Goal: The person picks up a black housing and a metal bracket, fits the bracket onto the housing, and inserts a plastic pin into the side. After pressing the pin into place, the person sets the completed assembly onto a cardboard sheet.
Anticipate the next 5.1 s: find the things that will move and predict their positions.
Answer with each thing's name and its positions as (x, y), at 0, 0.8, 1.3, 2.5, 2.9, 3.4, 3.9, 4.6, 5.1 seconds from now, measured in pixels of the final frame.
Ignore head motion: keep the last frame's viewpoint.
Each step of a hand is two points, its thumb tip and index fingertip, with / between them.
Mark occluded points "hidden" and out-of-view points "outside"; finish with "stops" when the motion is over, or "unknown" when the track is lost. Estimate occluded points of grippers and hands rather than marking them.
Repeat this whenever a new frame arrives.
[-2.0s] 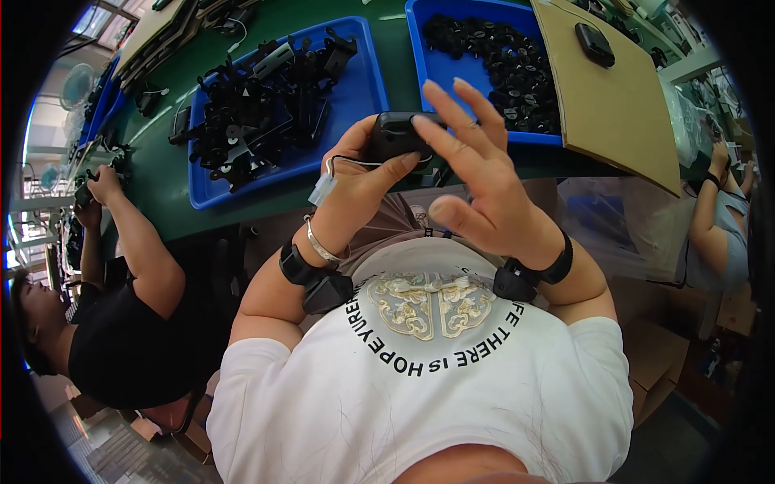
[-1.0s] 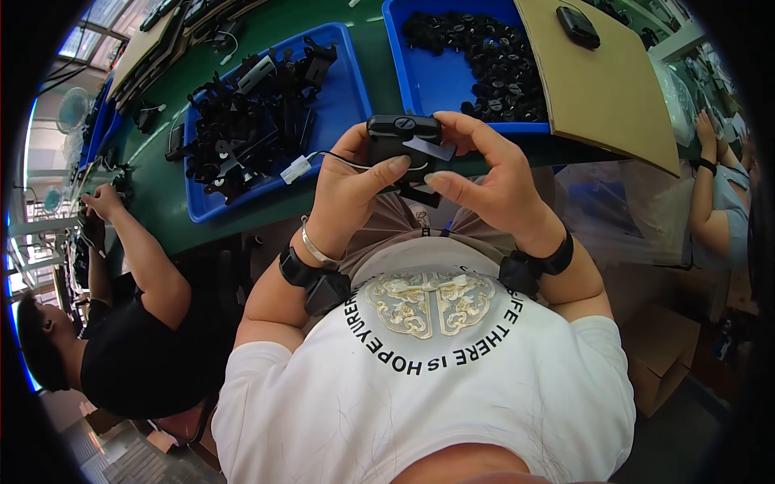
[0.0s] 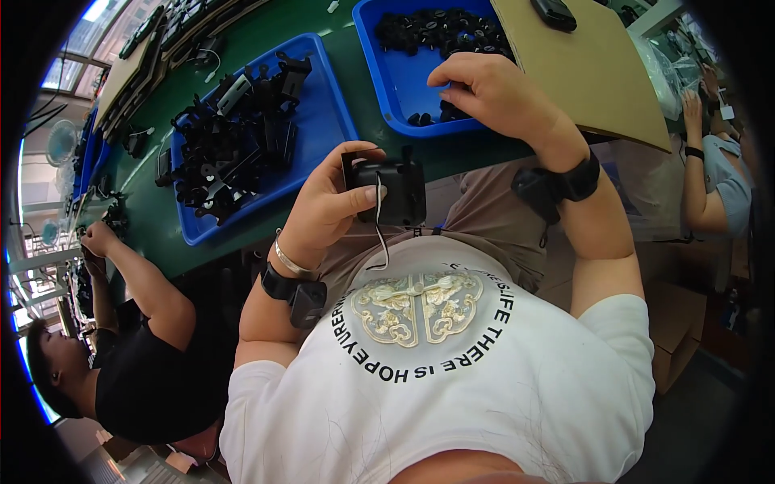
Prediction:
black housing with bracket and white wire: (387, 190) (374, 178) (373, 175) (360, 159) (357, 157) (372, 162) (344, 144) (342, 143) (333, 139)
small black plastic knob pin: hidden (421, 155) (411, 170) (411, 151) (402, 151) (391, 134) (377, 118) (366, 120) (356, 113)
left hand: (383, 193)/(378, 147) (337, 147)/(360, 143) (336, 146)/(357, 142) (385, 176)/(347, 129) (388, 175)/(344, 127) (398, 188)/(373, 143) (372, 161)/(343, 136) (360, 152)/(337, 133) (361, 147)/(336, 129)
right hand: (439, 96)/(426, 80) (432, 162)/(422, 141) (419, 181)/(410, 160) (410, 163)/(420, 157) (409, 148)/(413, 158) (405, 141)/(421, 149) (401, 213)/(379, 141) (393, 204)/(374, 127) (389, 183)/(371, 111)

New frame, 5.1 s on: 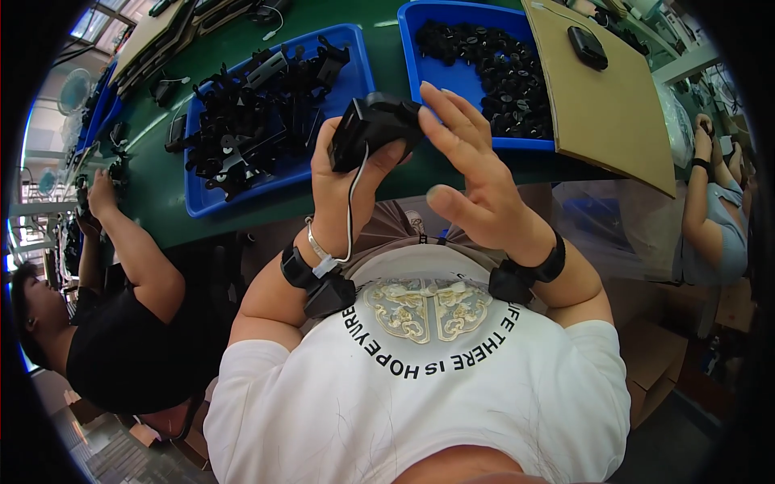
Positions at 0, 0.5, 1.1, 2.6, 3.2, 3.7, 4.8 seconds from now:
black housing with bracket and white wire: (373, 129) (376, 124) (379, 122) (419, 172) (421, 166) (428, 170) (430, 128)
small black plastic knob pin: (409, 106) (409, 103) (417, 101) (429, 142) (423, 134) hidden hidden
left hand: (400, 142)/(377, 120) (397, 138)/(376, 120) (394, 134)/(373, 115) (411, 196)/(421, 147) (409, 190)/(413, 144) (416, 194)/(422, 140) (382, 111)/(411, 102)
right hand: (430, 180)/(422, 108) (426, 191)/(418, 115) (418, 186)/(423, 100) (428, 203)/(431, 149) (421, 202)/(436, 131) (447, 183)/(446, 123) (472, 138)/(464, 92)

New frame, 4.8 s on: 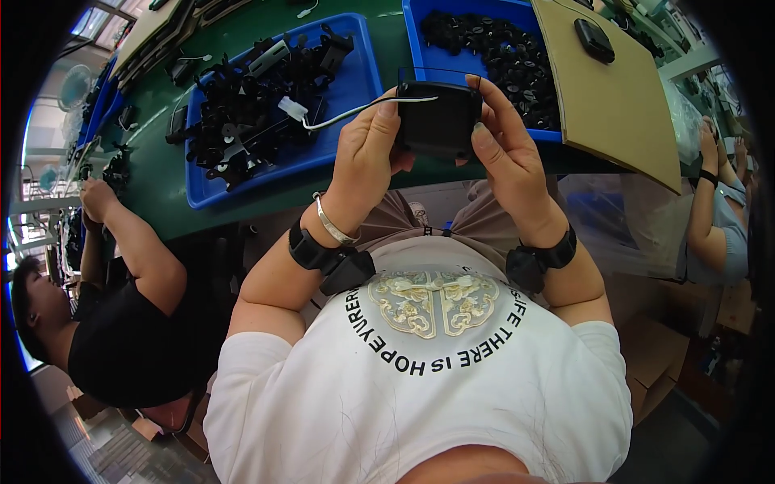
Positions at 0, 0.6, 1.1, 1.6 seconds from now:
black housing with bracket and white wire: (436, 119) (447, 105) (449, 13) outside
left hand: (387, 101)/(416, 92) (398, 85)/(421, 68) (391, 10)/(425, 11) (446, 82)/(441, 42)
right hand: (479, 129)/(470, 83) (489, 104)/(476, 68) outside outside

